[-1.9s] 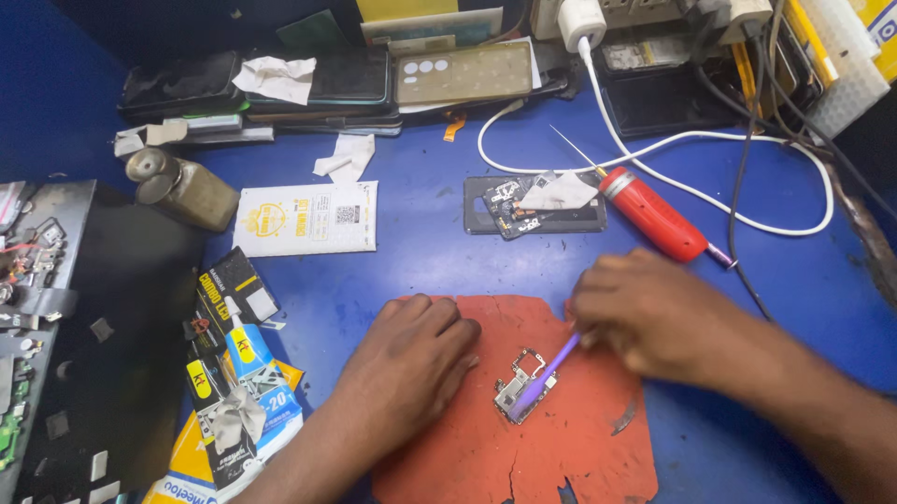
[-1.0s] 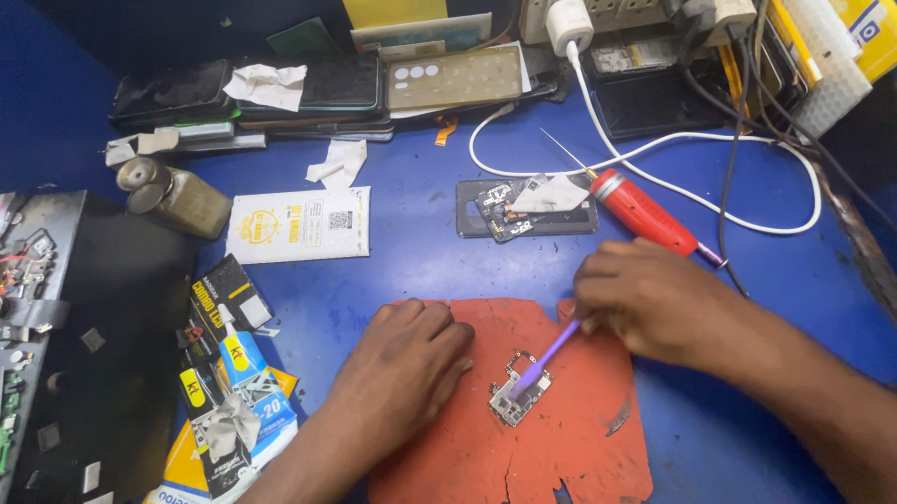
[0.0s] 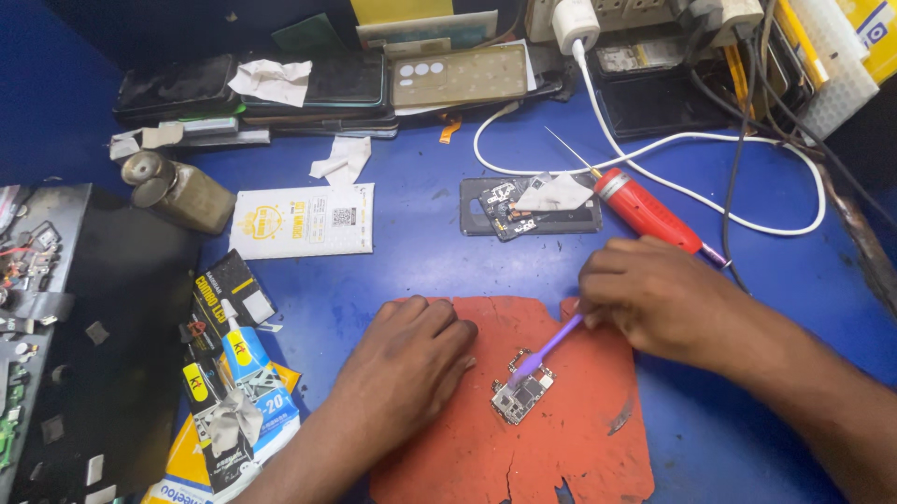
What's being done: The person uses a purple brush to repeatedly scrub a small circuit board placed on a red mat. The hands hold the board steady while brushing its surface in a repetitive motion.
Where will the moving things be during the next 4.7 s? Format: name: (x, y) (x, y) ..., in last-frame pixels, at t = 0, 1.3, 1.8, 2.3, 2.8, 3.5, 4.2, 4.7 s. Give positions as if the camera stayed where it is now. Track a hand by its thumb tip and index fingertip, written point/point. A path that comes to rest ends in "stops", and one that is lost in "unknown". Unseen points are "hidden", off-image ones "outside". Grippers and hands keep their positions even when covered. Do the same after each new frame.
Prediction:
purple brush: (549, 346) (541, 350) (530, 377) (538, 372) (543, 366) (547, 354) (540, 361) (543, 371)
right hand: (578, 329)/(584, 321) (579, 328)/(582, 327) (604, 346)/(581, 343) (596, 346)/(584, 345) (600, 340)/(582, 341) (583, 331)/(586, 330) (605, 347)/(581, 340) (596, 348)/(584, 347)

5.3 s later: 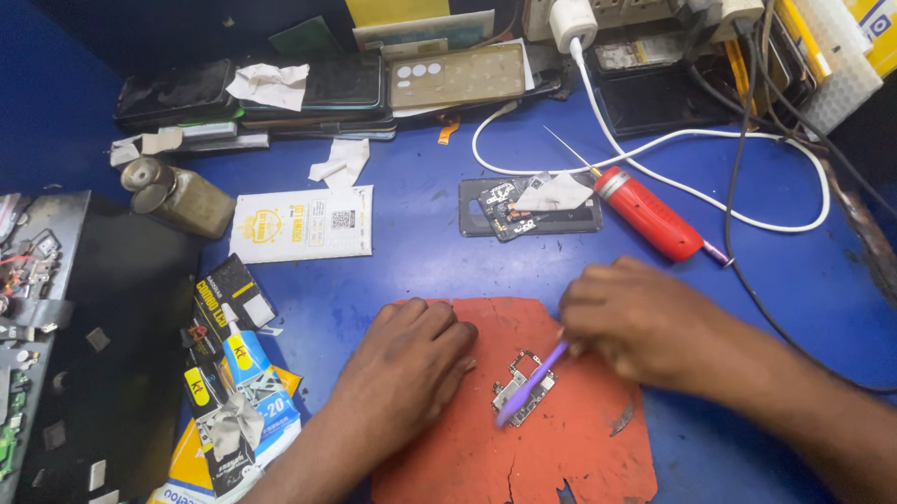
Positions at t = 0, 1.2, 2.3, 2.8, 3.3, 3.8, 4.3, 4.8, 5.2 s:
purple brush: (535, 379) (527, 389) (547, 348) (527, 390) (540, 356) (534, 378) (524, 376) (543, 359) (538, 357)
right hand: (605, 347)/(583, 345) (597, 342)/(583, 344) (578, 327)/(591, 321) (595, 349)/(583, 349) (602, 341)/(578, 333) (590, 350)/(577, 347) (594, 344)/(576, 339) (589, 336)/(578, 331) (588, 339)/(578, 335)

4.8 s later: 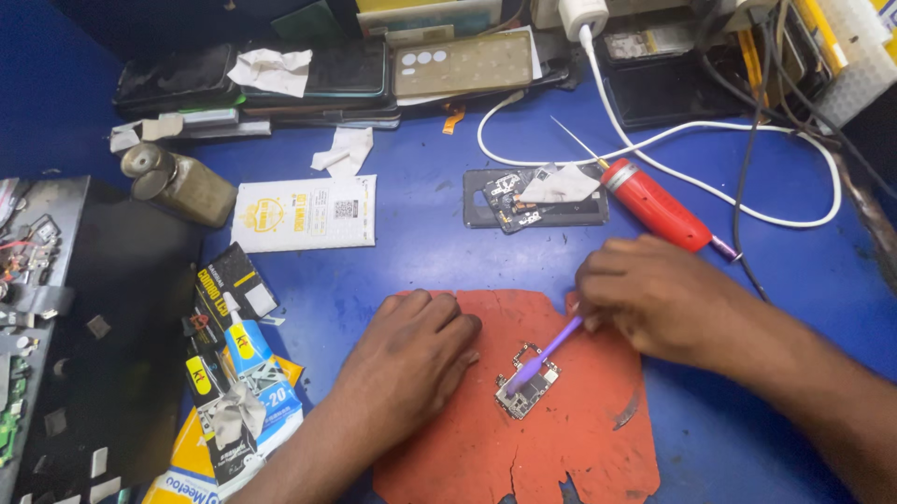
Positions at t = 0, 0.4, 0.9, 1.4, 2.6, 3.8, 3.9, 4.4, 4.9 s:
purple brush: (547, 353) (542, 351) (533, 380) (537, 362) (544, 352) (541, 365) (544, 354) (539, 371) (536, 360)
right hand: (594, 331)/(583, 325) (594, 333)/(583, 330) (603, 348)/(588, 347) (602, 342)/(584, 336) (587, 332)/(581, 326) (596, 337)/(587, 338) (592, 329)/(586, 326) (607, 343)/(582, 338) (596, 334)/(583, 331)

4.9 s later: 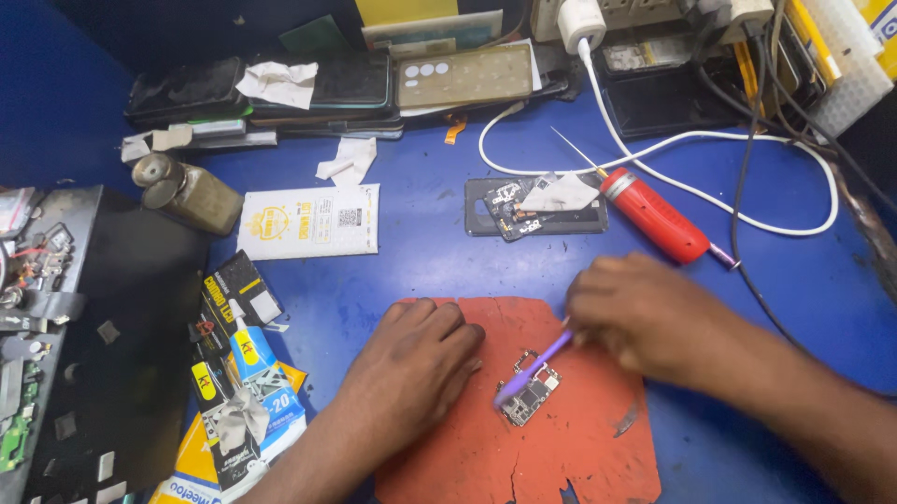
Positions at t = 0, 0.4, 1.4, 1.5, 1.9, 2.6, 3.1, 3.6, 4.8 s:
purple brush: (538, 364) (536, 382) (541, 376) (547, 351) (537, 376) (543, 373) (534, 387) (548, 355) (550, 356)

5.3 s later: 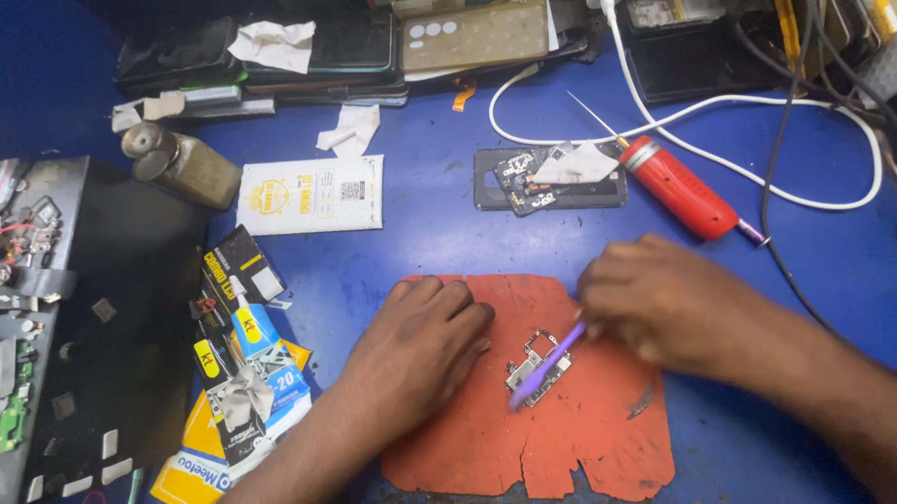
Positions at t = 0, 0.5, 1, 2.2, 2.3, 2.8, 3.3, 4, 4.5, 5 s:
purple brush: (551, 361) (552, 345) (562, 349) (549, 376) (564, 347) (546, 378) (573, 339) (572, 341) (571, 355) (565, 372)
right hand: (630, 331)/(600, 326) (627, 319)/(608, 317) (622, 325)/(604, 322) (621, 334)/(602, 331) (612, 321)/(597, 315) (625, 337)/(599, 332) (613, 316)/(620, 307) (628, 314)/(616, 306) (642, 324)/(616, 321) (647, 331)/(622, 328)

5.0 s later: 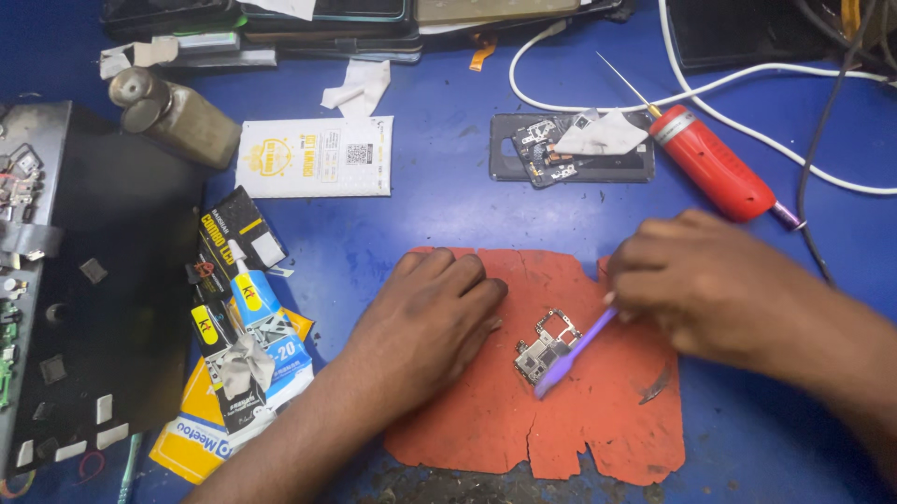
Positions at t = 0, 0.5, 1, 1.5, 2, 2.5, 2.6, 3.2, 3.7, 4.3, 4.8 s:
purple brush: (579, 349) (593, 313) (561, 349) (588, 313) (549, 354) (561, 329) (548, 349) (544, 340) (565, 316) (572, 308) (548, 336)
right hand: (669, 309)/(642, 306) (648, 285)/(642, 277) (643, 306)/(618, 300) (637, 285)/(634, 280) (645, 315)/(605, 306) (648, 302)/(607, 298) (653, 306)/(606, 304) (645, 300)/(605, 293) (614, 296)/(590, 284) (616, 291)/(619, 285) (661, 311)/(609, 297)

